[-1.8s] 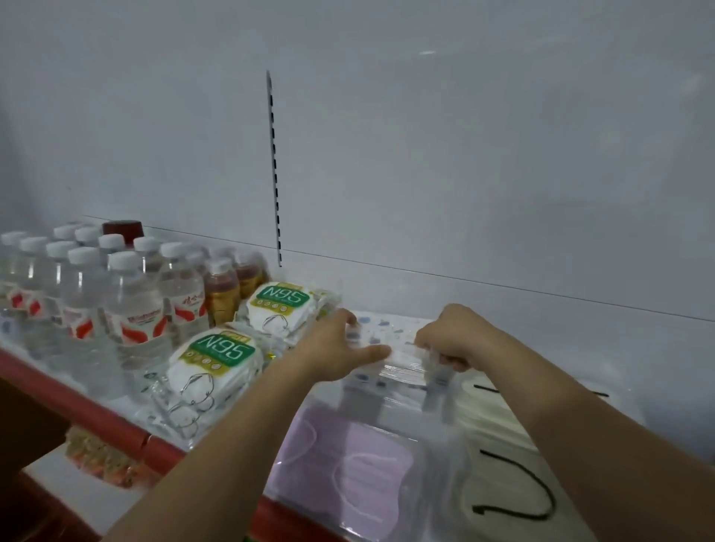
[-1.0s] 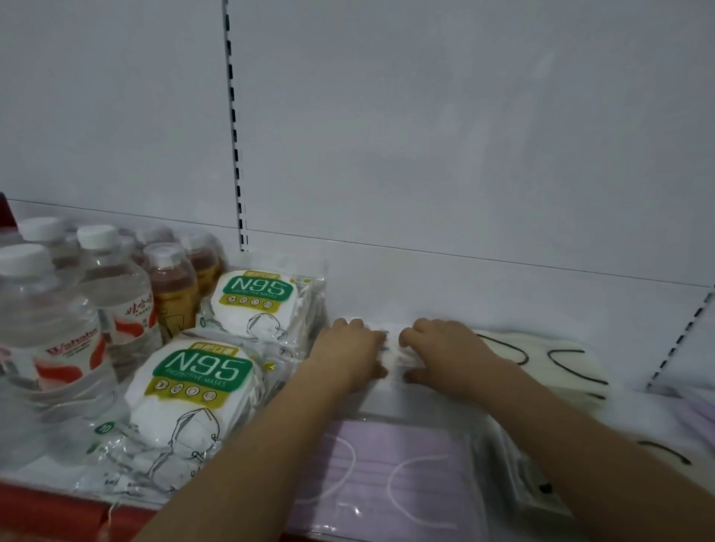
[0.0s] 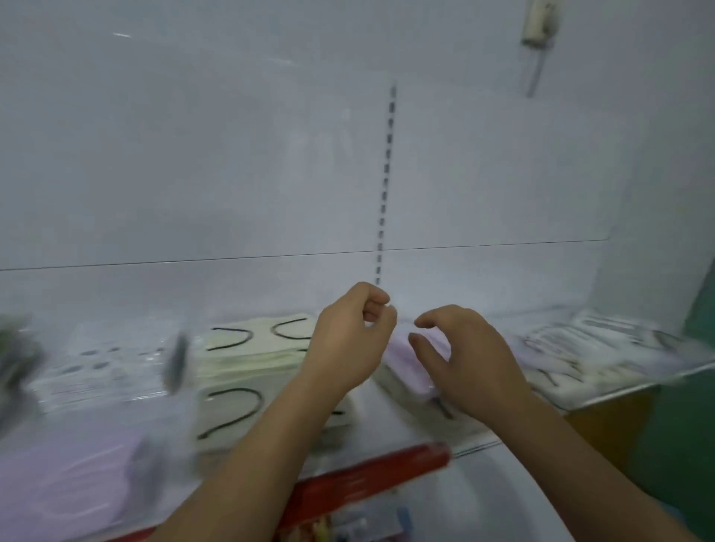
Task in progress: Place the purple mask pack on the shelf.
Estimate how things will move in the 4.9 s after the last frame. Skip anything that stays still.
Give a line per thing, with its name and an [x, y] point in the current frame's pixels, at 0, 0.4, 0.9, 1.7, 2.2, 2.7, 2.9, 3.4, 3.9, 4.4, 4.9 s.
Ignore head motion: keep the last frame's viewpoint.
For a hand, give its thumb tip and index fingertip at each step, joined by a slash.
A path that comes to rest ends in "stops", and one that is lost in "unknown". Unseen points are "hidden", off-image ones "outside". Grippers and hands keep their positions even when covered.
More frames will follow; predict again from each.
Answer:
purple mask pack: [411, 358] [411, 358] [432, 351] [420, 356] [414, 331] [428, 338] [434, 337] [443, 298] [430, 333] [442, 330] [440, 344]
left hand: [387, 303]/[388, 299] [446, 337]/[418, 330] [427, 332]/[410, 339] [420, 350]/[403, 366] [424, 329]/[415, 319] [440, 321]/[427, 330] [466, 331]/[447, 340] [493, 299]/[471, 301] [448, 282]/[409, 270] [409, 277]/[420, 291] [425, 264]/[415, 290]
right hand: [414, 335]/[414, 325] [538, 353]/[528, 325] [506, 340]/[507, 350] [487, 325]/[496, 336] [488, 314]/[495, 331] [483, 365]/[464, 337] [505, 346]/[493, 331] [499, 307]/[495, 282] [491, 332]/[469, 304] [505, 322]/[507, 306] [494, 341]/[492, 318]

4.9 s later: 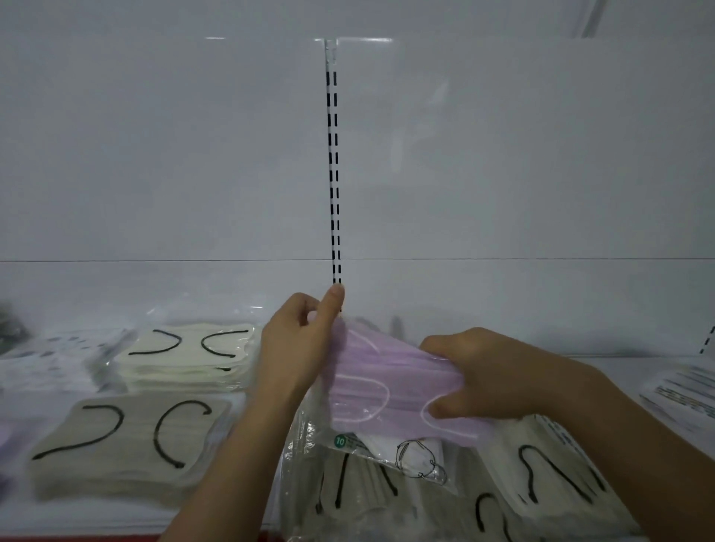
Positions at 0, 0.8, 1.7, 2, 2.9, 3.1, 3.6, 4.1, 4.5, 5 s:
purple mask pack: [400, 386] [407, 389] [411, 386] [414, 386] [321, 388] [181, 430] outside outside outside outside
left hand: [335, 287]/[331, 319] [374, 357]/[357, 340] [334, 306]/[323, 340] [329, 326]/[330, 340] [222, 382]/[211, 374] [51, 430]/[39, 428] outside outside outside outside
right hand: [427, 408]/[438, 373] [444, 378]/[448, 334] [450, 410]/[480, 349] [445, 419]/[462, 364] [370, 401]/[375, 361] [241, 445]/[247, 407] outside outside outside outside

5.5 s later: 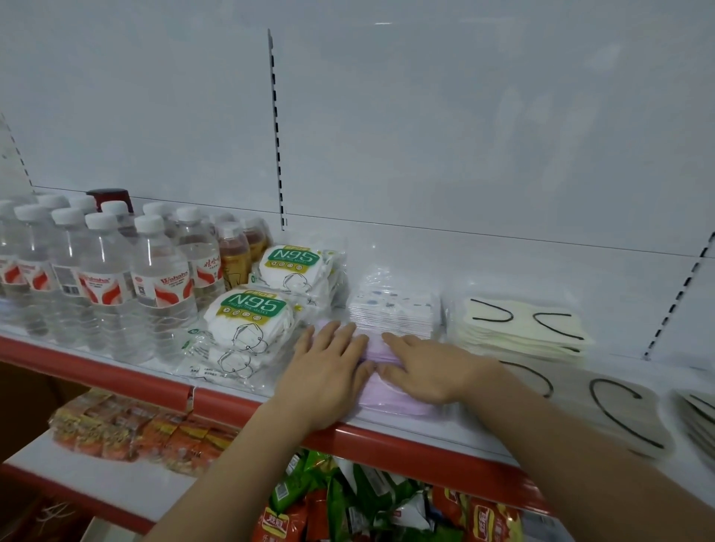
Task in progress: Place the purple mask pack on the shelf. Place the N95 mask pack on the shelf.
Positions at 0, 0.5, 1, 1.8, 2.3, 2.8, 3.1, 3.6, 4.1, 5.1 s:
purple mask pack: [377, 367] [382, 372] [384, 366] [388, 366] [391, 365] [389, 354] [395, 353] [392, 353] [361, 341] [361, 341]
left hand: [375, 364]/[365, 330] [387, 411]/[376, 332] [389, 415]/[373, 323] [389, 408]/[377, 320] [395, 403]/[377, 325] [411, 403]/[392, 311] [415, 394]/[401, 322] [416, 398]/[395, 325] [525, 346]/[493, 311] outside
right hand: [374, 365]/[381, 328] [379, 338]/[388, 340] [366, 352]/[371, 351] [374, 351]/[377, 348] [379, 341]/[384, 345] [403, 316]/[407, 317] [423, 328]/[421, 315] [430, 342]/[414, 328] [533, 324]/[515, 305] outside

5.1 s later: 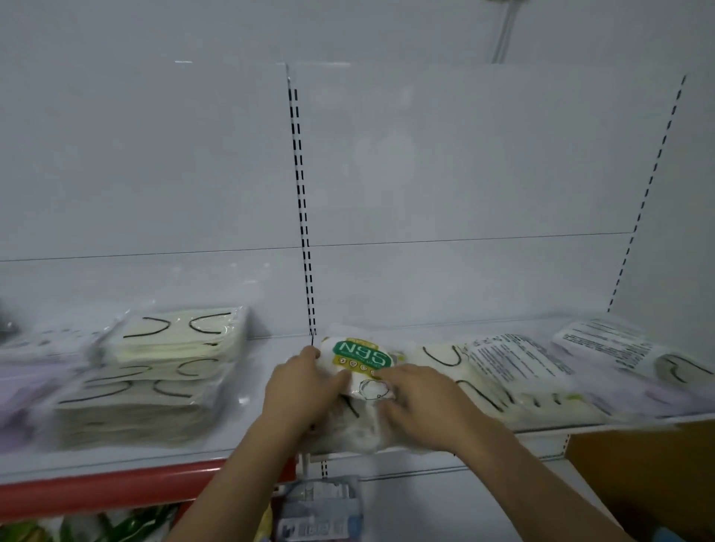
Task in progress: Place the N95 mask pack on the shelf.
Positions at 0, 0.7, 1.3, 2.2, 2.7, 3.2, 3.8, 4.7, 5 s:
N95 mask pack: [362, 363] [366, 316] [408, 315] [481, 349] [480, 327] [447, 307] [369, 369] hidden hidden
N95 mask pack: [514, 360] [514, 360] [562, 297] [601, 318] [690, 299] [666, 290] hidden hidden hidden
N95 mask pack: [606, 343] [606, 343] [606, 343] [606, 343] [580, 347] [609, 271] [444, 371] outside outside
left hand: [346, 369]/[320, 354] [340, 322]/[329, 314] [392, 313]/[384, 315] [543, 319]/[530, 321] [551, 299]/[532, 304] [532, 290]/[495, 294] [495, 364]/[424, 339] outside outside
right hand: [383, 401]/[370, 367] [440, 338]/[448, 311] [586, 291]/[573, 315] [584, 299]/[581, 290] [648, 364]/[613, 341] outside/[705, 262] [508, 326]/[514, 354] outside outside

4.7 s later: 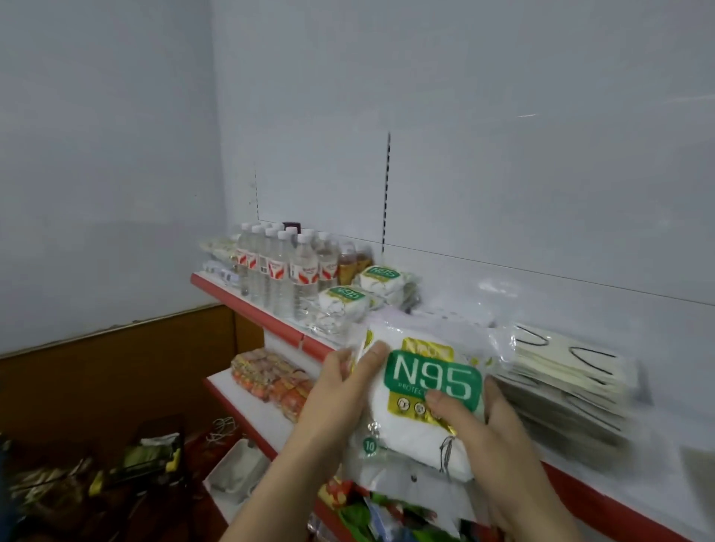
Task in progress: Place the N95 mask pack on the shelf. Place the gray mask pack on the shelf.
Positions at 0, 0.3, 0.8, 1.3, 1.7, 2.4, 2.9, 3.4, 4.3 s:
N95 mask pack: [430, 391] [388, 273] [356, 267] [386, 262] stops
left hand: [386, 341]/[366, 345] [322, 271]/[322, 267] [341, 282]/[335, 260] [358, 293]/[359, 281] [366, 275]/[366, 263] [572, 370]/[578, 341] outside outside outside
right hand: [421, 395]/[433, 380] [381, 266]/[400, 273] [360, 258]/[371, 285] [395, 256]/[405, 268] [407, 249]/[415, 268] [620, 365]/[615, 376] outside outside outside

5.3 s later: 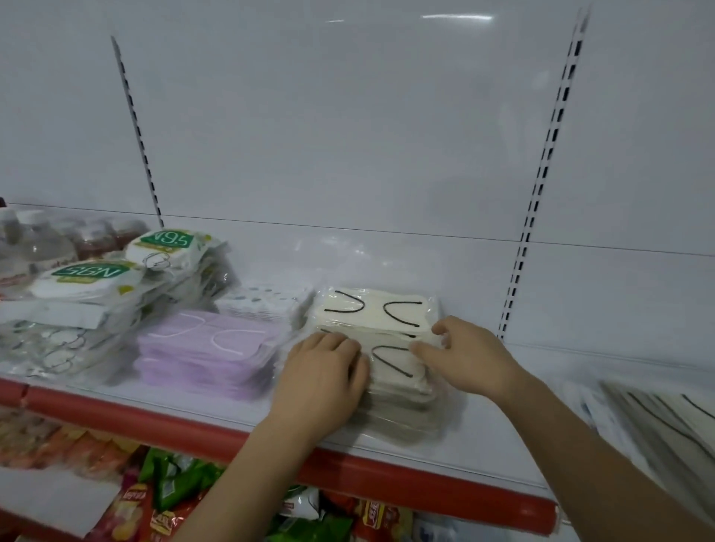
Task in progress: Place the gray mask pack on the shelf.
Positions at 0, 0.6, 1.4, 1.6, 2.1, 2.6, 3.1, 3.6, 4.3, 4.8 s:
gray mask pack: [374, 360] [345, 358] stops
cream mask pack with black loops: [684, 419] [684, 419] [684, 419] [684, 419] [690, 448] [683, 431] [662, 429] [657, 406] [640, 428] [626, 413]
left hand: [363, 355]/[357, 363] [524, 358]/[522, 363] [645, 431]/[643, 424] [666, 434]/[660, 428] outside outside outside outside outside outside/[709, 391]
right hand: [412, 341]/[432, 327] [640, 375]/[623, 362] outside outside outside outside outside outside outside outside

